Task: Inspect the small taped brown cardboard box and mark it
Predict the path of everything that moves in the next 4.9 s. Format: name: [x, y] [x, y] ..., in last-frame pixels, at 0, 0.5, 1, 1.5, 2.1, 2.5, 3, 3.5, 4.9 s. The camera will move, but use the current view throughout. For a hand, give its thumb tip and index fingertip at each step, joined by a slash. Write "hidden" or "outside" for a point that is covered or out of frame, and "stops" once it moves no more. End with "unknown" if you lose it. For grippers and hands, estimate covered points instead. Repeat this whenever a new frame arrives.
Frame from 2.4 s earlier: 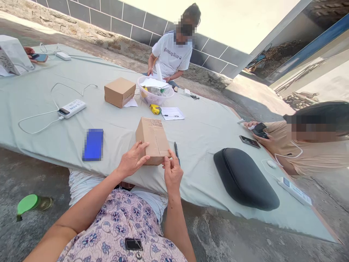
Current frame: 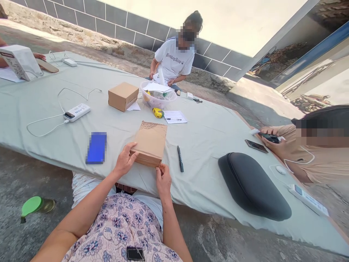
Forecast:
small taped brown cardboard box: [150, 143] [154, 144] [153, 142] [154, 144] [153, 143] [155, 143] [157, 147] [151, 144] [153, 144]
left hand: [137, 152]/[136, 144] [134, 152]/[135, 146] [132, 154]/[135, 150] [140, 159]/[138, 154] [133, 159]/[137, 155] [138, 160]/[140, 160] [144, 163]/[148, 164] [147, 159]/[148, 156] [147, 155]/[148, 147]
right hand: [158, 167]/[158, 166] [165, 166]/[167, 164] [161, 163]/[167, 158] [155, 166]/[157, 162] [153, 168]/[154, 162] [158, 167]/[161, 161] [159, 165]/[165, 157] [157, 163]/[156, 154] [155, 159]/[154, 152]

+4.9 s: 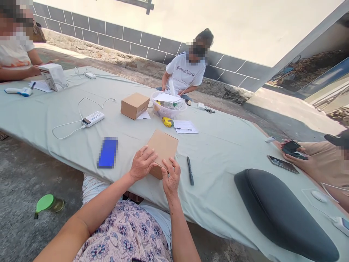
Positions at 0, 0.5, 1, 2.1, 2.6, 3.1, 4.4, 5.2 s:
left hand: [156, 163]/[157, 156] [155, 164]/[157, 156] [152, 164]/[155, 159] [146, 160]/[148, 153] [142, 160]/[139, 153] [140, 162]/[138, 154] [145, 165]/[138, 152] [153, 162]/[140, 147]
right hand: [163, 168]/[163, 161] [163, 170]/[164, 162] [157, 177]/[163, 164] [175, 172]/[176, 167] [168, 176]/[169, 177] [168, 176]/[169, 175] [170, 178]/[177, 172] [173, 170]/[189, 167]

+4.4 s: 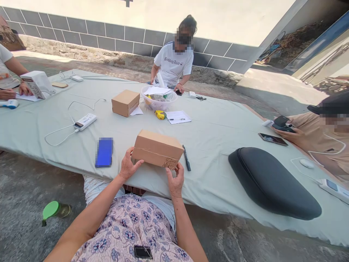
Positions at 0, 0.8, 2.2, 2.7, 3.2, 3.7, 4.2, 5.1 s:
left hand: [142, 160]/[134, 148] [148, 155]/[135, 143] [141, 150]/[136, 139] [142, 149]/[137, 141] [141, 160]/[138, 149] [139, 157]/[136, 148] [145, 157]/[133, 145] [138, 156]/[134, 147]
right hand: [168, 168]/[174, 161] [168, 160]/[184, 155] [176, 158]/[185, 150] [176, 157]/[182, 150] [172, 162]/[176, 155] [171, 163]/[176, 155] [162, 162]/[176, 154] [174, 164]/[175, 158]

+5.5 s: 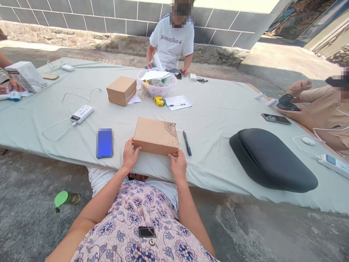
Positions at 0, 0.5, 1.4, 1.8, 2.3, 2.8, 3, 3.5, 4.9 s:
small taped brown cardboard box: [156, 136] [155, 134] [161, 132] [163, 132] [160, 134] [158, 134] [157, 134] [163, 137] [159, 134]
left hand: [138, 147]/[135, 138] [140, 149]/[138, 144] [150, 140]/[137, 128] [161, 147]/[147, 130] [150, 142]/[140, 127] [164, 156]/[150, 135] [164, 155]/[147, 135] [158, 159]/[151, 139] [162, 155]/[150, 131]
right hand: [170, 154]/[172, 151] [175, 151]/[176, 149] [169, 143]/[172, 139] [161, 149]/[170, 148] [171, 151]/[166, 145] [166, 151]/[161, 147] [163, 153]/[158, 149] [168, 151]/[187, 137] [162, 153]/[163, 146]

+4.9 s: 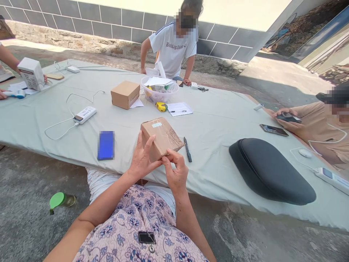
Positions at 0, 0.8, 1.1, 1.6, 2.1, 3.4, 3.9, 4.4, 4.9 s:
small taped brown cardboard box: [161, 138] [160, 137] [158, 137] [160, 135] [158, 135] [145, 131] [162, 139] [159, 136] [159, 134]
left hand: [164, 160]/[153, 135] [162, 160]/[152, 135] [162, 160]/[157, 137] [158, 155]/[165, 138] [157, 153]/[163, 138] [142, 143]/[137, 129] [144, 153]/[138, 139] [142, 151]/[135, 136] [141, 151]/[136, 136]
right hand: [164, 157]/[166, 151] [175, 151]/[177, 143] [161, 158]/[178, 142] [169, 151]/[170, 143] [162, 157]/[162, 152] [164, 156]/[169, 148] [175, 155]/[177, 153] [168, 159]/[171, 151] [166, 159]/[172, 148]

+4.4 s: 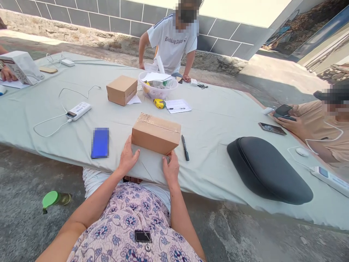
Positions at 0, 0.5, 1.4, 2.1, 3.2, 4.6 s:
small taped brown cardboard box: [156, 134] [156, 132] [160, 133] [162, 145] [163, 144] [159, 131]
left hand: [138, 149]/[131, 134] [137, 150]/[131, 134] [140, 132]/[133, 124] [139, 146]/[134, 130] [141, 132]/[140, 123] [99, 138]/[101, 139]
right hand: [165, 158]/[168, 149] [163, 157]/[169, 147] [182, 146]/[186, 140] [182, 147]/[190, 139] [179, 147]/[186, 140] [177, 128]/[180, 125]

